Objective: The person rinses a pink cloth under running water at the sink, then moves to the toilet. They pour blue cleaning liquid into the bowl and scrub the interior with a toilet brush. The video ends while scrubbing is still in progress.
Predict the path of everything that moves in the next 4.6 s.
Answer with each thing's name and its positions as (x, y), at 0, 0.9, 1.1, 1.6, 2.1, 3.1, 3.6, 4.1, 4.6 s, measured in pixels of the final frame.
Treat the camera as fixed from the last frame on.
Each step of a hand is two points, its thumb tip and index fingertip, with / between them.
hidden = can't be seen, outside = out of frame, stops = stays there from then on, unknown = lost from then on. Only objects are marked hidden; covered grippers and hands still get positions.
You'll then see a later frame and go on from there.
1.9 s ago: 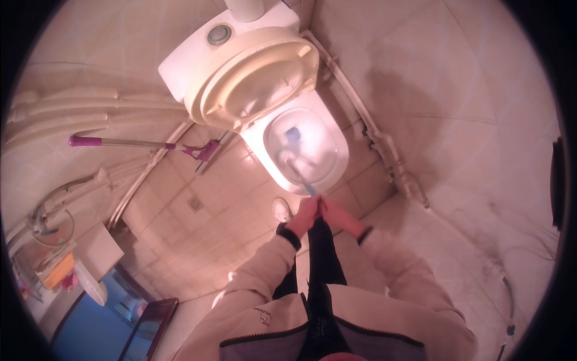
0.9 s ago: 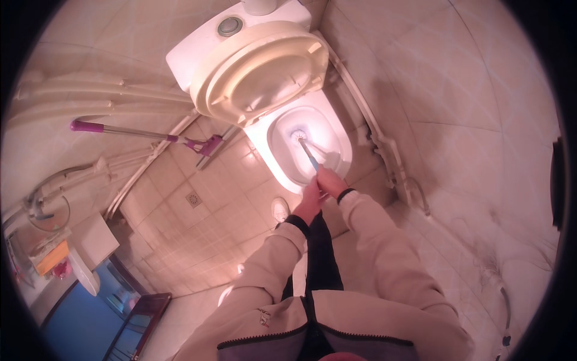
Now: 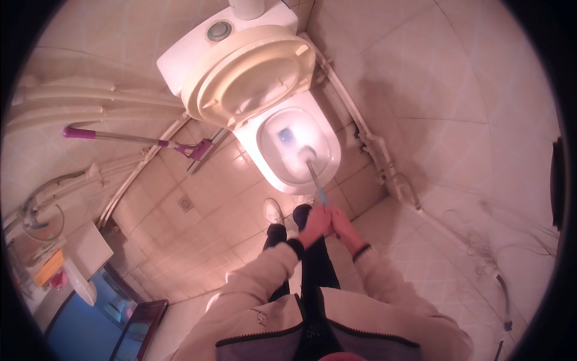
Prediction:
toilet brush with blue handle: (316, 181) (319, 181) (293, 159) (300, 154) (308, 151) (283, 156) (297, 155) (313, 197) (304, 151)
left hand: (327, 205)/(324, 206) (323, 208)/(324, 210) (297, 179)/(304, 180) (309, 181)/(311, 180) (312, 175)/(316, 177) (297, 180)/(303, 182) (305, 173)/(312, 174) (321, 215)/(320, 215) (311, 173)/(314, 178)
right hand: (330, 205)/(322, 207) (326, 208)/(320, 208) (302, 173)/(297, 178) (314, 181)/(308, 179) (316, 181)/(312, 177) (301, 188)/(300, 180) (307, 167)/(305, 170) (325, 221)/(317, 223) (312, 180)/(307, 178)

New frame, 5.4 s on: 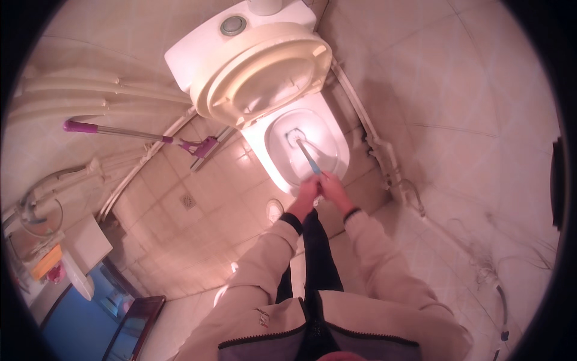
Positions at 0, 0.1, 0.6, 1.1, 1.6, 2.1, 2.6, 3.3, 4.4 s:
toilet brush with blue handle: (309, 159) (327, 164) (302, 159) (304, 162) (288, 168) (328, 157) (313, 182) (303, 194) (306, 160)
left hand: (320, 177)/(325, 176) (336, 191)/(338, 191) (312, 184)/(316, 186) (312, 188)/(318, 192) (303, 188)/(309, 191) (334, 177)/(335, 181) (321, 206)/(327, 206) (316, 209)/(322, 211) (317, 182)/(321, 185)
right hand: (321, 176)/(318, 176) (338, 194)/(334, 190) (313, 177)/(307, 182) (315, 179)/(309, 185) (306, 197)/(304, 190) (336, 178)/(329, 175) (325, 199)/(323, 194) (320, 212)/(317, 204) (317, 174)/(312, 173)

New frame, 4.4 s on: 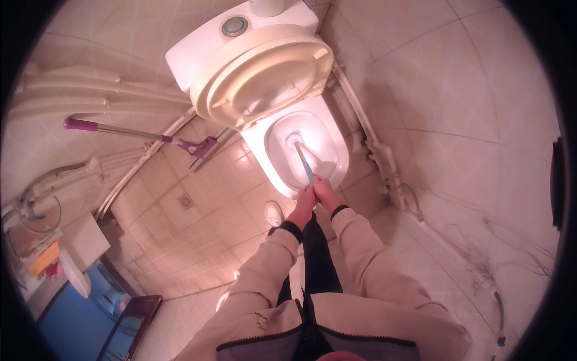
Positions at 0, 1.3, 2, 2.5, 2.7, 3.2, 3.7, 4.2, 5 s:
toilet brush with blue handle: (306, 163) (318, 205) (303, 159) (288, 168) (303, 155) (307, 172) (313, 154) (313, 151) (323, 158)
left hand: (315, 185)/(320, 188) (335, 221)/(337, 225) (311, 187)/(318, 192) (302, 185)/(307, 188) (317, 173)/(324, 175) (314, 194)/(318, 201) (321, 176)/(323, 179) (323, 178)/(324, 181) (330, 185)/(326, 187)
right hand: (316, 177)/(311, 176) (337, 223)/(332, 223) (315, 174)/(309, 177) (303, 195)/(300, 185) (321, 181)/(317, 175) (319, 191)/(312, 195) (324, 186)/(317, 182) (329, 194)/(325, 184) (336, 203)/(329, 192)

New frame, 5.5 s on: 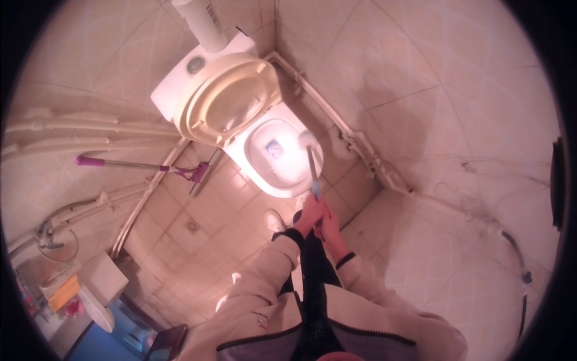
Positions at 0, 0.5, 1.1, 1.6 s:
toilet brush with blue handle: (314, 173) (323, 199) (314, 203) (261, 178)
left hand: (322, 196)/(318, 201) (329, 213)/(323, 217) (321, 225)/(316, 230) (274, 195)/(274, 200)
right hand: (325, 209)/(319, 202) (329, 225)/(323, 218) (322, 237)/(314, 233) (277, 207)/(270, 204)

